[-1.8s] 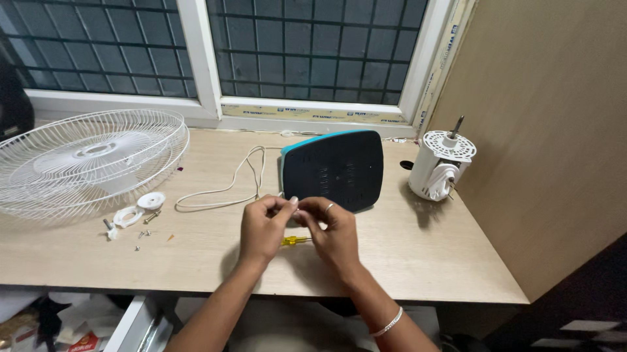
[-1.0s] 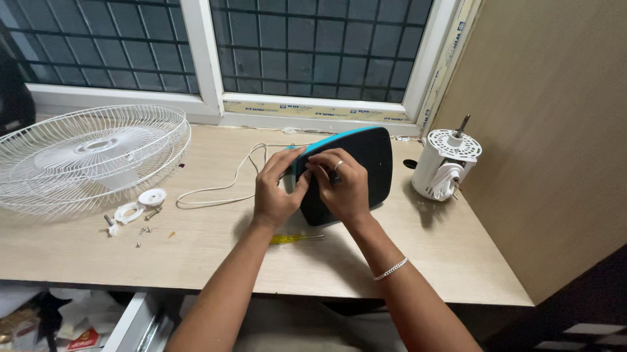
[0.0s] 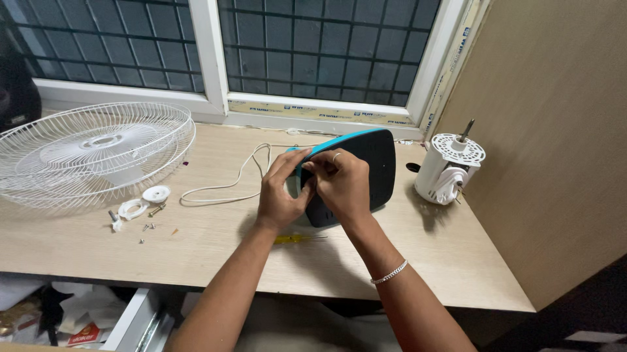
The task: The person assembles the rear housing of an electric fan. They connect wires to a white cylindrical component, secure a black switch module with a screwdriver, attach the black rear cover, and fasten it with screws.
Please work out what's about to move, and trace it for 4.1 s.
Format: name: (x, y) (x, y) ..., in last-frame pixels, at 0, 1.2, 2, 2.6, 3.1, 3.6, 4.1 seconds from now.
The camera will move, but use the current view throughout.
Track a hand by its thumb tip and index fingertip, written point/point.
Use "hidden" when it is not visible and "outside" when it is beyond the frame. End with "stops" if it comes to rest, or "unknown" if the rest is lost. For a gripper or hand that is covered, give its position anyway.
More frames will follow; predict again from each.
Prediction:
yellow screwdriver: (297, 239) hidden (337, 159) (337, 172) (326, 175) (326, 175) (319, 175)
left hand: (313, 183)/(311, 150) (311, 171)/(308, 153) (313, 169)/(304, 158) (311, 168)/(305, 162) (310, 168)/(307, 162) stops
right hand: (307, 163)/(309, 159) (288, 253)/(276, 243) (339, 162)/(355, 150) (335, 177)/(353, 166) (332, 181)/(333, 168) (328, 184)/(335, 166) (318, 186)/(325, 174)

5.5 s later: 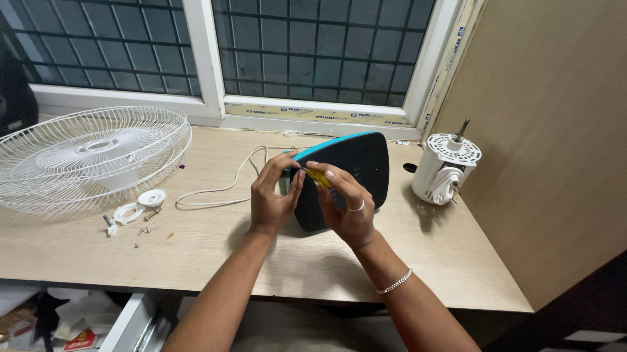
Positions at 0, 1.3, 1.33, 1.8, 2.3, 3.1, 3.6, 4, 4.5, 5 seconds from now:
teal fan base with black cover: (342, 181) (342, 178) (342, 178) (333, 150) (328, 158) (324, 154) (325, 161) (339, 170) (299, 165) (318, 174)
yellow screwdriver: (317, 177) (323, 179) (323, 179) (323, 178) (353, 174) (334, 227) (333, 236) (348, 237) (338, 250) (334, 255)
left hand: (305, 172)/(298, 163) (315, 181)/(300, 163) (314, 181)/(299, 163) (313, 186)/(287, 165) (315, 190)/(300, 177) (313, 182)/(303, 184) (317, 197)/(301, 195) (316, 208)/(305, 202) (303, 216)/(297, 211) (308, 217)/(301, 204)
right hand: (316, 184)/(327, 172) (319, 181)/(333, 169) (319, 181)/(333, 169) (322, 180)/(334, 166) (349, 163)/(361, 165) (337, 226)/(345, 223) (338, 242)/(340, 238) (353, 240)/(348, 235) (339, 254)/(339, 247) (331, 258)/(333, 251)

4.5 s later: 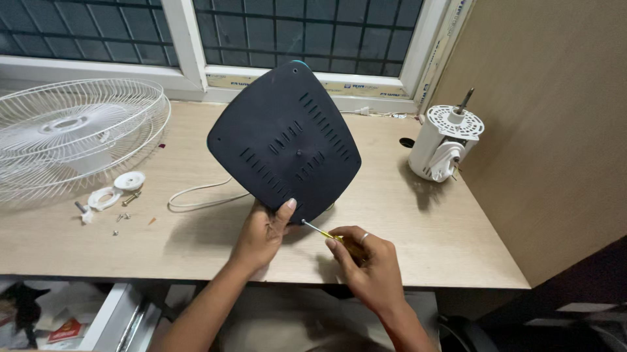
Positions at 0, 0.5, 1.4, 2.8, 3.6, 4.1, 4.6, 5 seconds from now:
teal fan base with black cover: (287, 145) (307, 154) (311, 154) (317, 157) stops
left hand: (292, 201)/(287, 194) (297, 202)/(290, 188) (299, 203)/(290, 188) (301, 205)/(290, 194) stops
right hand: (331, 241)/(331, 234) (322, 245)/(325, 237) (319, 245)/(329, 233) (317, 248)/(333, 238) (322, 249)/(329, 243) (318, 252)/(330, 240) (316, 252)/(327, 233) (316, 246)/(327, 243)

